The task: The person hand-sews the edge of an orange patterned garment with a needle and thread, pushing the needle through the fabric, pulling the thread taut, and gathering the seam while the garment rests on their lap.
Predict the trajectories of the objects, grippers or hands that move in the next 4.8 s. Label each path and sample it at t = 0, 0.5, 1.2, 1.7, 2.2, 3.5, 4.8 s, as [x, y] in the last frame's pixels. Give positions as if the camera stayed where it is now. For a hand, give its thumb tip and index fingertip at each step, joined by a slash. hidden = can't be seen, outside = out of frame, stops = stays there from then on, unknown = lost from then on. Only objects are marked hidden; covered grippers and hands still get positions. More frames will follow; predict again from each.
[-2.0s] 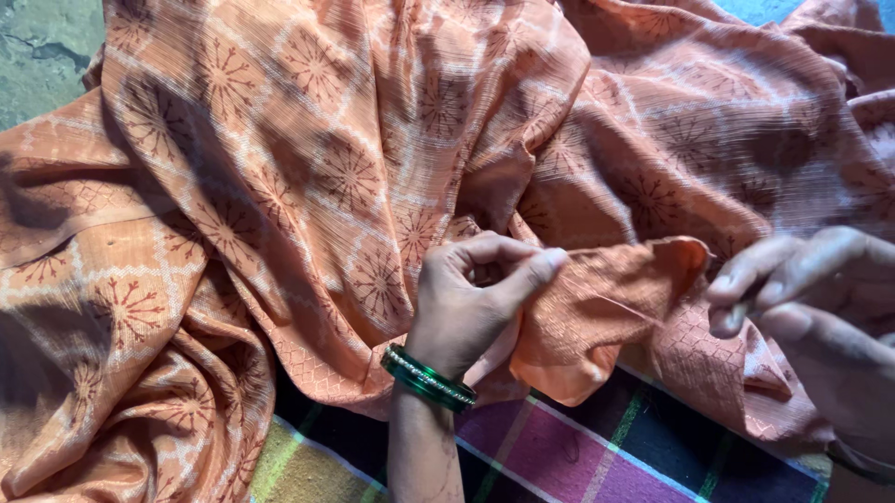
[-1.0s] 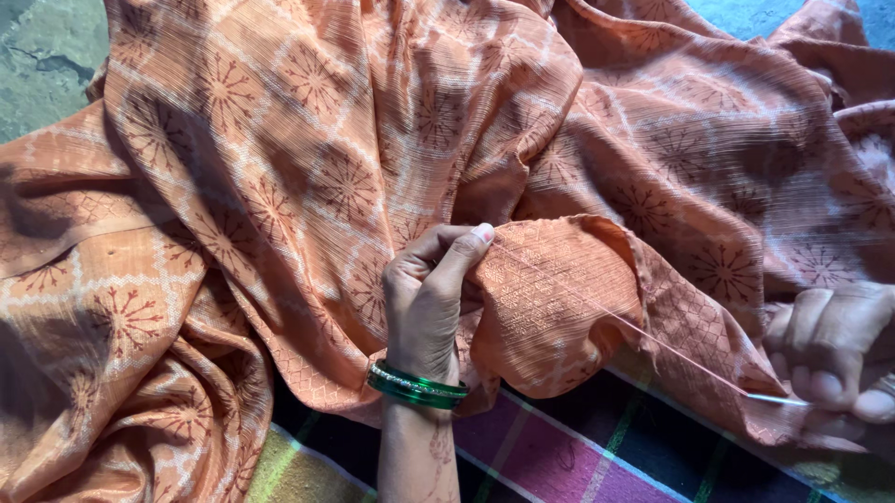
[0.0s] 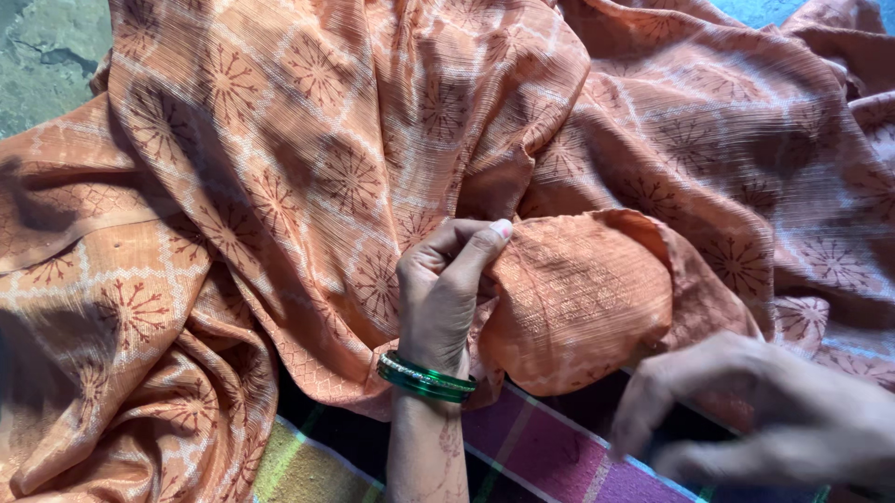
sewing needle with thread: hidden hidden [562, 286] [588, 289] [581, 295] [652, 393] [683, 365]
left hand: [499, 230]/[502, 240] [552, 241]/[558, 247] [556, 239]/[556, 245] [545, 231]/[547, 240] [549, 233]/[548, 244] [476, 222]/[471, 233] [470, 218]/[475, 231]
right hand: [660, 463]/[643, 456] [566, 286]/[579, 251] [568, 301]/[567, 286] [605, 303]/[592, 276] [604, 301]/[594, 298] [719, 347]/[669, 362] [705, 379]/[695, 355]

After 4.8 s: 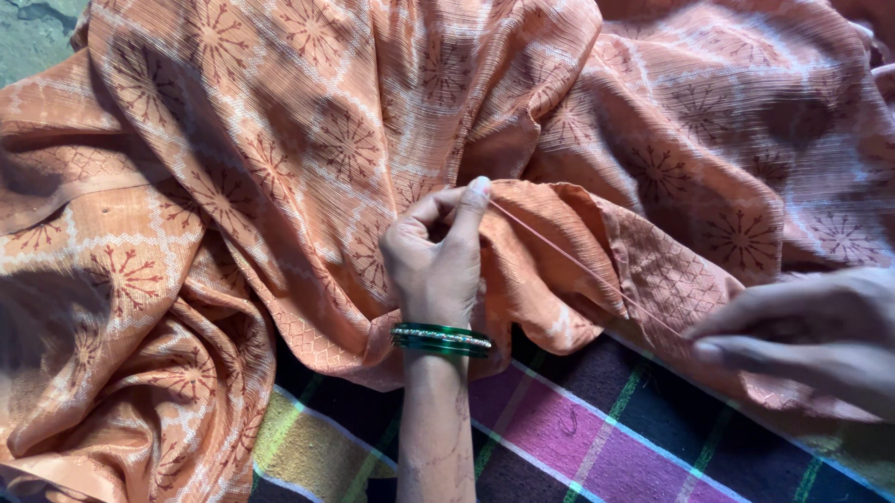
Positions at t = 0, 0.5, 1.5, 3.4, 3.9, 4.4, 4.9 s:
sewing needle with thread: [695, 342] [690, 467] hidden hidden [656, 245] [686, 249] [671, 249]
left hand: [479, 185]/[484, 199] [558, 211]/[565, 212] [576, 239]/[581, 242] [590, 244]/[590, 240] [623, 255]/[621, 257] [598, 261]/[598, 250] [588, 269]/[592, 246]
right hand: [717, 356]/[707, 332] [738, 485]/[730, 476] [709, 238]/[689, 223] outside [697, 261]/[678, 243] [712, 259]/[696, 235] [695, 260]/[684, 237]

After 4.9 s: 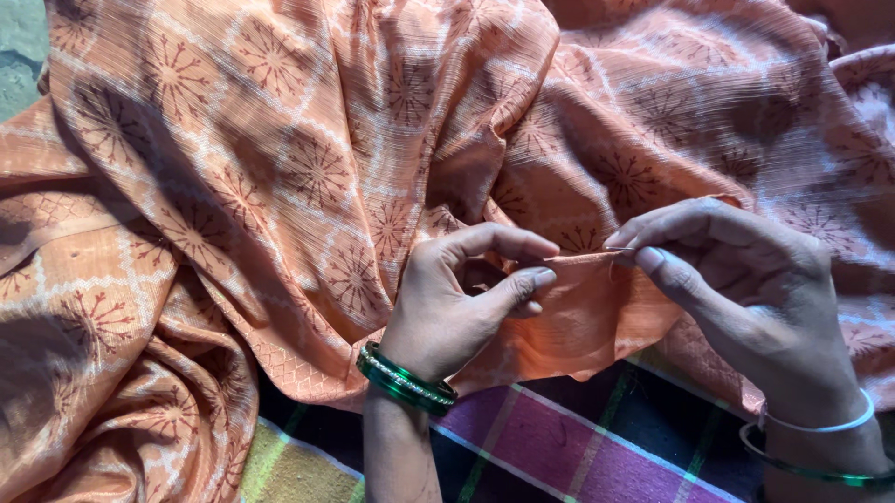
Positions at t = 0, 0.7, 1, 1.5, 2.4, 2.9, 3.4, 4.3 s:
sewing needle with thread: [625, 253] [604, 244] [622, 238] [615, 250] [605, 268] [604, 262] [605, 257] [597, 245]
left hand: [548, 278]/[551, 254] [563, 278]/[563, 261] [564, 261]/[558, 259] [570, 243]/[565, 246] [571, 253]/[569, 257] [573, 254]/[566, 259] [577, 261]/[574, 256] [570, 255]/[570, 245]
right hand: [648, 262]/[636, 240] [634, 256]/[613, 240] [650, 254]/[641, 242] outside [627, 280]/[628, 271] [623, 278]/[628, 271] [621, 270]/[625, 268] [628, 253]/[615, 246]

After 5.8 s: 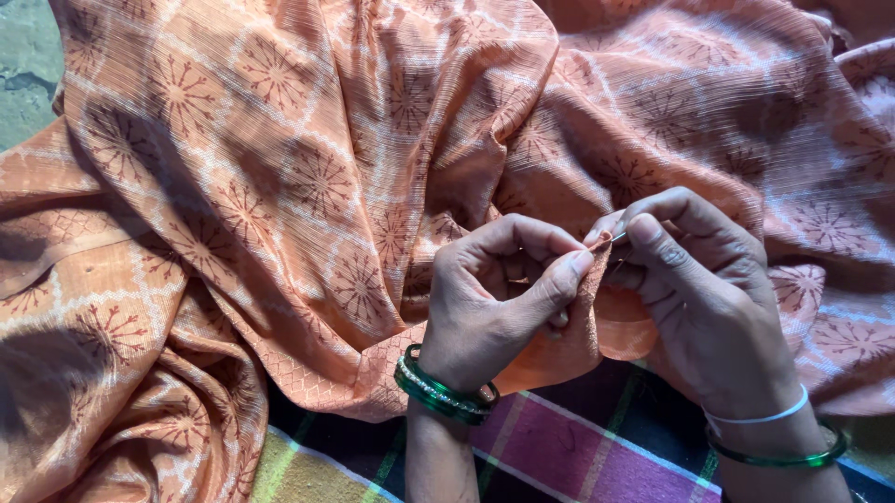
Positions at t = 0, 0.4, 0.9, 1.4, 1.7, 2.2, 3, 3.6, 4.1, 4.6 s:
sewing needle with thread: [614, 239] [608, 235] [609, 214] [594, 220] [603, 224] [608, 238] [601, 230] [567, 250] [577, 252] [633, 229]
left hand: [580, 262]/[579, 254] [576, 255]/[576, 249] [572, 240]/[566, 228] [578, 246]/[577, 225] [573, 243]/[564, 229] [577, 251]/[575, 241] [580, 250]/[580, 235] [573, 248]/[574, 235] [563, 246]/[574, 238] [551, 228]/[558, 226]
right hand: [654, 223]/[628, 223] [648, 223]/[623, 223] [632, 220]/[621, 206] [613, 227]/[616, 211] [626, 225]/[619, 212] [640, 221]/[611, 227] [638, 217]/[592, 210] [620, 237]/[568, 206] [587, 258]/[584, 228] [653, 229]/[656, 223]

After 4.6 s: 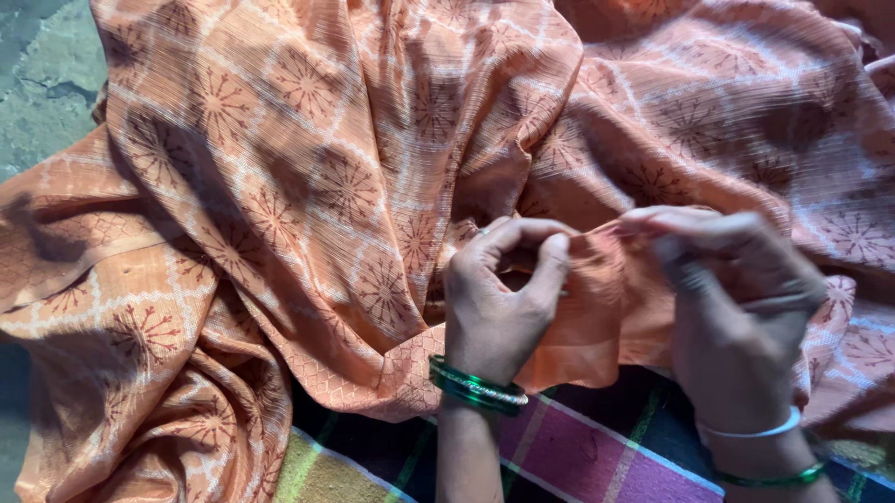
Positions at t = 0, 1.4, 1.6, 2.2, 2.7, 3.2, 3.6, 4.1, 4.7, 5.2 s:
sewing needle with thread: [645, 242] [638, 243] [621, 256] hidden hidden hidden hidden hidden hidden hidden
left hand: [564, 239]/[571, 238] [575, 247]/[582, 239] [578, 254]/[586, 247] [582, 258]/[581, 267] [551, 253]/[555, 256] [525, 247]/[527, 252] [535, 262]/[539, 266] [546, 293]/[544, 285] [479, 269]/[469, 257] [519, 284]/[530, 288]
right hand: [665, 241]/[668, 236] [665, 256]/[649, 245] [648, 265]/[635, 245] [647, 264]/[636, 244] [639, 259]/[630, 240] [637, 271]/[626, 245] [687, 250]/[679, 222] [749, 215]/[749, 193] [733, 223]/[735, 203] [718, 246]/[716, 224]

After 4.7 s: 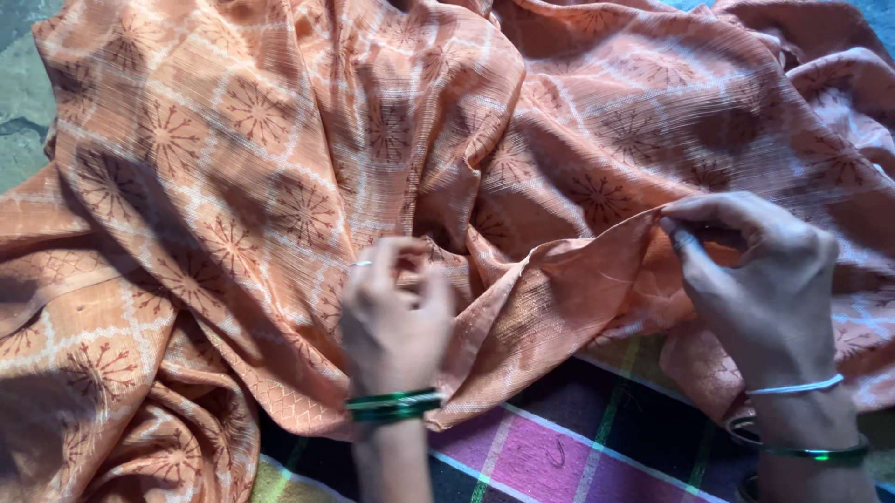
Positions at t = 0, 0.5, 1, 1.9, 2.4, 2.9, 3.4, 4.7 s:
sewing needle with thread: hidden hidden hidden [587, 290] [588, 286] [581, 289] [547, 264] [585, 229]
left hand: [438, 279]/[428, 267] [477, 292]/[488, 295] [455, 263]/[470, 283] [414, 285]/[428, 274] [514, 280]/[482, 229] [515, 283]/[499, 230] [481, 277]/[471, 262] [539, 256]/[525, 230]
right hand: [673, 222]/[673, 203] [662, 245]/[659, 223] [681, 270]/[664, 263] [580, 286]/[579, 273] [582, 276]/[579, 261] [582, 282]/[573, 259] [557, 279]/[544, 262] [572, 244]/[564, 226]

